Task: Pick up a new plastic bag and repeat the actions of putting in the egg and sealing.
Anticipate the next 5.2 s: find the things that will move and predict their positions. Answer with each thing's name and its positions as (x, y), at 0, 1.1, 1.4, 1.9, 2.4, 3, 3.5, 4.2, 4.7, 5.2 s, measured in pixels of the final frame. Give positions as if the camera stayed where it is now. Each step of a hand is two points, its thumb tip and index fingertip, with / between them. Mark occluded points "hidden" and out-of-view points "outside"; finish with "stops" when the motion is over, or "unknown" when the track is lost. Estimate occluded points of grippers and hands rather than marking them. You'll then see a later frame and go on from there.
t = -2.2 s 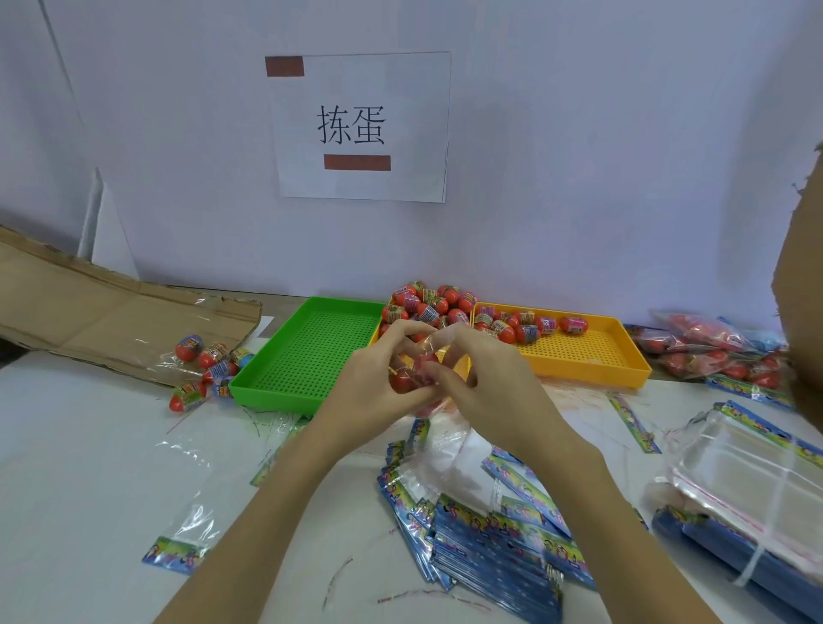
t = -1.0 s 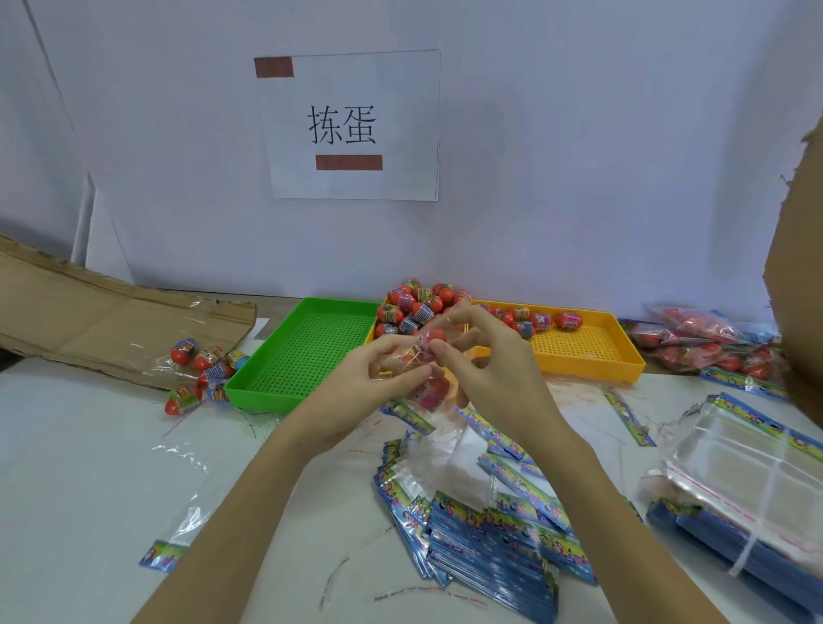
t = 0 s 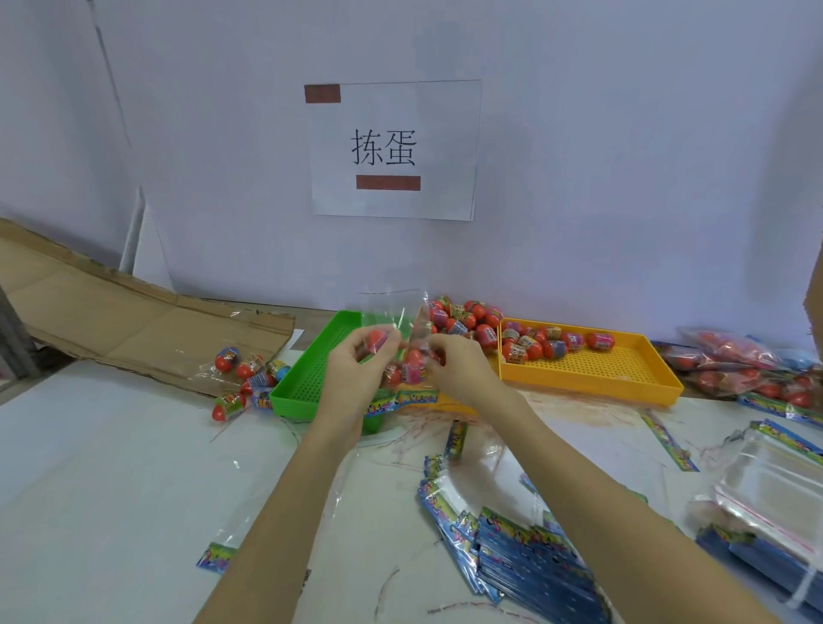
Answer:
clear plastic bag of red toy eggs: (399, 358) (467, 397) (468, 393) (471, 398) (471, 395) (471, 406) (470, 414) (484, 419) stops
red toy egg with blue label: hidden (516, 334) (531, 338) (520, 347) (508, 359) (498, 397) (487, 407) (507, 421) (509, 423) (502, 425)
left hand: (397, 333)/(398, 334) (490, 395)/(483, 368) (479, 382)/(487, 358) (484, 386)/(487, 361) (486, 380)/(487, 353) (490, 379)/(492, 366) (472, 362)/(473, 378) (491, 370)/(499, 367) stops
right hand: (430, 355)/(420, 344) (525, 349)/(521, 324) (535, 346)/(529, 327) (526, 354)/(517, 336) (516, 362)/(511, 341) (507, 380)/(519, 388) (492, 408)/(491, 396) (498, 364)/(499, 353) (506, 362)/(506, 350) (511, 363)/(513, 360)

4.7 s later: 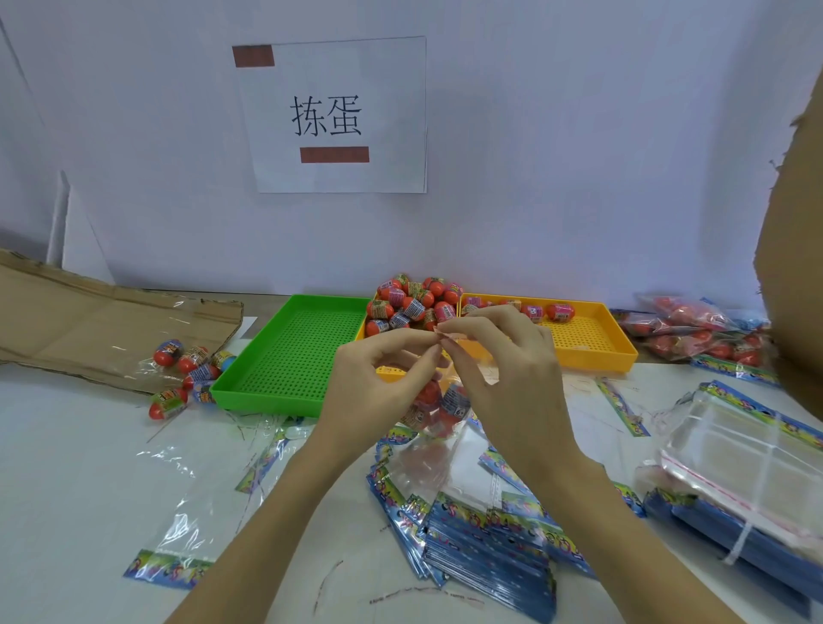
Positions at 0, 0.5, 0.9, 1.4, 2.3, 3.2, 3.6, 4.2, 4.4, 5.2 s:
clear plastic bag of red toy eggs: (433, 399) (433, 404) (434, 403) (383, 374) (399, 383) (439, 360) (456, 343) (458, 348) (455, 347) (440, 363)
red toy egg with blue label: (454, 403) (447, 404) (452, 404) (393, 366) (417, 370) (459, 344) (477, 331) (475, 339) (464, 345) (460, 353)
left hand: (434, 350)/(445, 344) (432, 353)/(445, 344) (435, 354)/(445, 350) (360, 318)/(370, 312) (375, 323)/(382, 315) (412, 327)/(412, 303) (427, 357)/(414, 329) (426, 353)/(428, 346) (430, 346)/(428, 338) (424, 346)/(425, 338)
right hand: (449, 340)/(450, 327) (454, 340)/(457, 336) (461, 342)/(468, 342) (577, 314)/(575, 322) (459, 369)/(453, 377) (427, 366)/(421, 359) (447, 345)/(438, 337) (439, 367)/(436, 355) (439, 367)/(430, 351) (440, 361)/(432, 343)

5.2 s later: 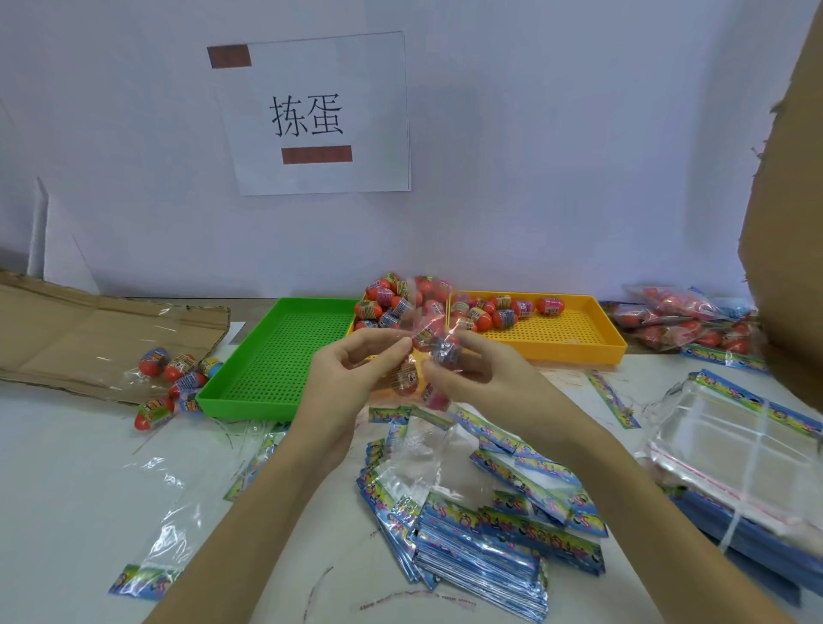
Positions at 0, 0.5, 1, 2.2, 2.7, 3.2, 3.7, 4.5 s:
clear plastic bag of red toy eggs: (426, 363) (430, 369) (416, 387) (414, 389) (430, 392) (428, 395) (425, 383) (431, 379)
red toy egg with blue label: (446, 352) (440, 361) (419, 376) (420, 377) (436, 381) (437, 385) (433, 371) (434, 365)
left hand: (409, 346)/(411, 338) (419, 345)/(417, 335) (401, 348)/(391, 348) (382, 336)/(387, 332) (387, 357)/(390, 344) (382, 366)/(391, 347) (384, 358)/(389, 352) (392, 351)/(396, 344)
right hand: (425, 361)/(418, 343) (450, 336)/(444, 339) (426, 354)/(425, 341) (450, 344)/(443, 343) (466, 345)/(452, 334) (467, 357)/(454, 353) (485, 362)/(452, 362) (469, 343)/(449, 337)

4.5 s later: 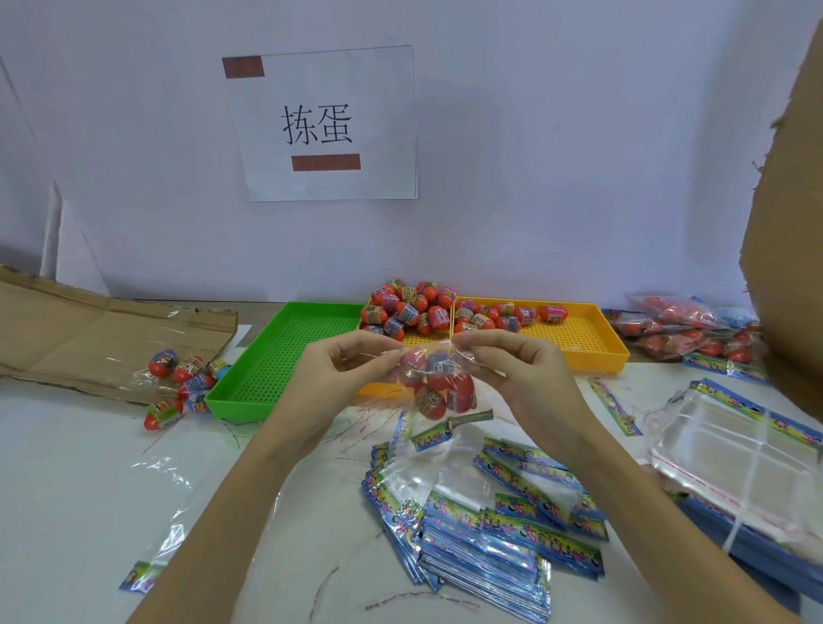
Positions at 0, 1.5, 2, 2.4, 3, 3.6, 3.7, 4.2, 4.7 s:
clear plastic bag of red toy eggs: (437, 383) (415, 370) (415, 374) (419, 374) (418, 382) (425, 389) (427, 392) (433, 397) (438, 399)
red toy egg with blue label: (440, 371) (419, 361) (423, 363) (434, 377) (430, 372) (435, 383) (437, 384) (442, 386) (445, 389)
left hand: (399, 356)/(402, 349) (408, 339)/(408, 329) (420, 375)/(419, 342) (421, 391)/(421, 337) (397, 347)/(403, 352) (403, 353)/(403, 354) (404, 353)/(404, 356) (402, 356)/(400, 353) (398, 367)/(399, 350)
right hand: (474, 349)/(455, 342) (451, 351)/(445, 338) (461, 358)/(444, 338) (486, 336)/(471, 336) (478, 319)/(446, 326) (446, 359)/(440, 351) (448, 359)/(445, 355) (466, 354)/(459, 353) (471, 361)/(463, 347)

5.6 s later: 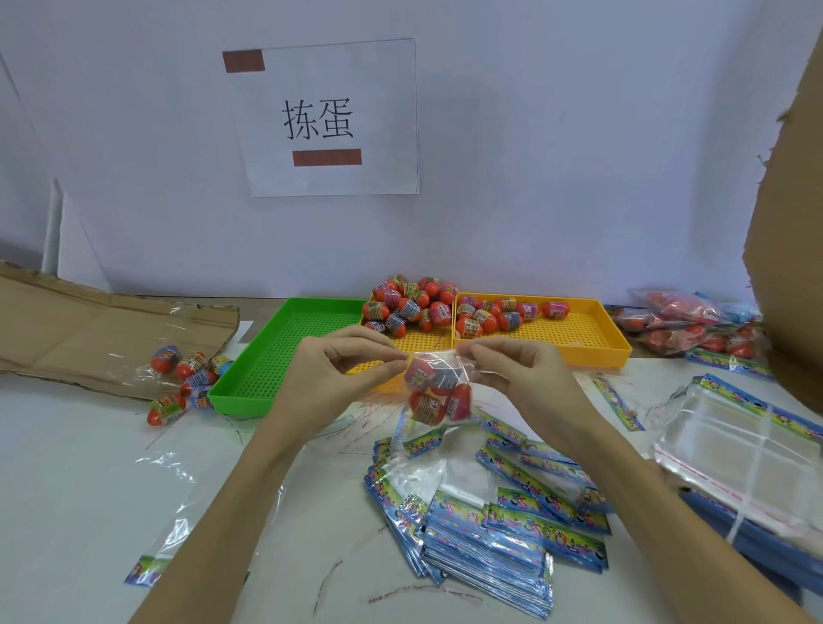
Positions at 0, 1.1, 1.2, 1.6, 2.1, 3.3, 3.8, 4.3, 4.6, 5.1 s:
clear plastic bag of red toy eggs: (437, 390) (421, 376) (424, 383) (428, 375) (415, 365) (436, 341) (436, 341) (478, 351) (461, 353) (510, 314)
red toy egg with blue label: (444, 381) (411, 370) (410, 380) (414, 370) (397, 366) (417, 355) (417, 355) (453, 365) (442, 372) hidden
left hand: (401, 367)/(402, 356) (410, 347)/(402, 347) (406, 345)/(400, 353) (396, 332)/(402, 344) (394, 335)/(395, 346) (403, 337)/(411, 348) (403, 336)/(415, 336) (466, 384)/(459, 342) (433, 357)/(431, 357) (424, 347)/(427, 343)
right hand: (476, 353)/(459, 352) (460, 356)/(455, 358) (459, 353)/(456, 358) (467, 339)/(461, 352) (447, 355)/(441, 370) (442, 384)/(448, 373) (465, 374)/(452, 358) (500, 327)/(472, 332) (495, 315)/(469, 359) (534, 311)/(515, 329)

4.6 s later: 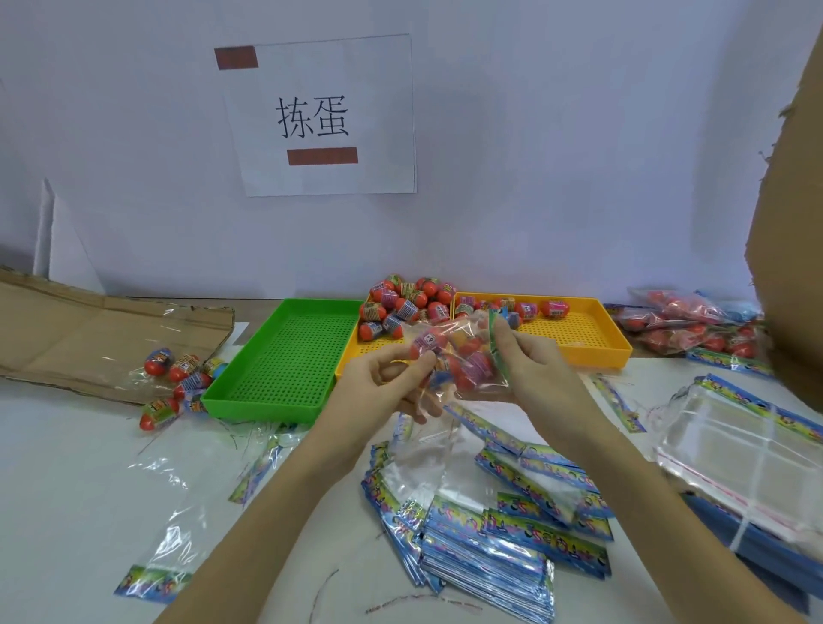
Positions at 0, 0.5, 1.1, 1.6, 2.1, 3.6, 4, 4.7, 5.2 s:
clear plastic bag of red toy eggs: (459, 355) (509, 315) (675, 293) stops
empty clear plastic bag with blue header: hidden hidden (479, 443) (462, 394) (449, 371) (443, 425) (434, 424) (442, 377) (447, 375)
left hand: (431, 359)/(429, 359) (422, 348)/(425, 344) (505, 462)/(516, 417) (432, 370)/(448, 370) (424, 356)/(401, 320) (463, 396)/(449, 388) (462, 402)/(445, 372) (445, 358)/(410, 327) (424, 362)/(421, 340)
right hand: (494, 316)/(467, 360) (534, 312)/(514, 329) (540, 345)/(516, 347) (512, 325)/(494, 363) (513, 348)/(507, 352) (500, 347)/(487, 347) (525, 299)/(464, 382) (482, 359)/(473, 347) (501, 329)/(479, 334)

